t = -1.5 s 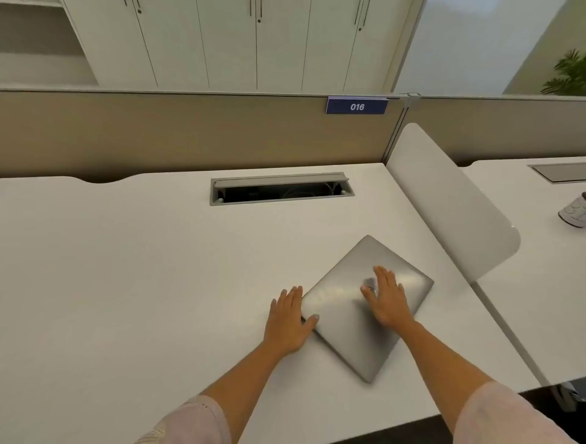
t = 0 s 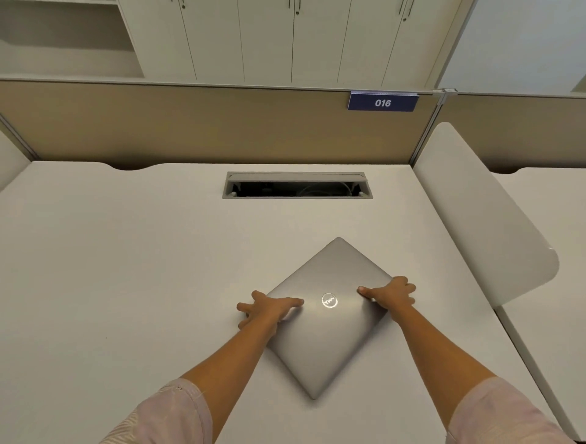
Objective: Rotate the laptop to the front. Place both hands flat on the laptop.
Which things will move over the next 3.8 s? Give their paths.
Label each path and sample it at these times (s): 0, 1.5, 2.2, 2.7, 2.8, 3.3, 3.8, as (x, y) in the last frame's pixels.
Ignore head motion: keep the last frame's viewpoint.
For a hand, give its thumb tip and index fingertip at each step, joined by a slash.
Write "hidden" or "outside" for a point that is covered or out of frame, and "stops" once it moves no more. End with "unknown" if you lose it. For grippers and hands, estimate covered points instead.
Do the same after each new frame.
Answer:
silver Dell laptop: (328, 305) (236, 276) (233, 276) (229, 274) stops
left hand: (305, 301)/(265, 300) (206, 274)/(177, 258) (222, 338)/(204, 287) (193, 328)/(197, 272) (189, 324)/(195, 269) (186, 317)/(187, 276) (193, 315)/(192, 286)
right hand: (357, 289)/(396, 287) (273, 258)/(299, 251) (265, 265)/(289, 248) (262, 275)/(296, 264) (260, 277)/(297, 270) (250, 291)/(261, 270) (236, 309)/(247, 279)

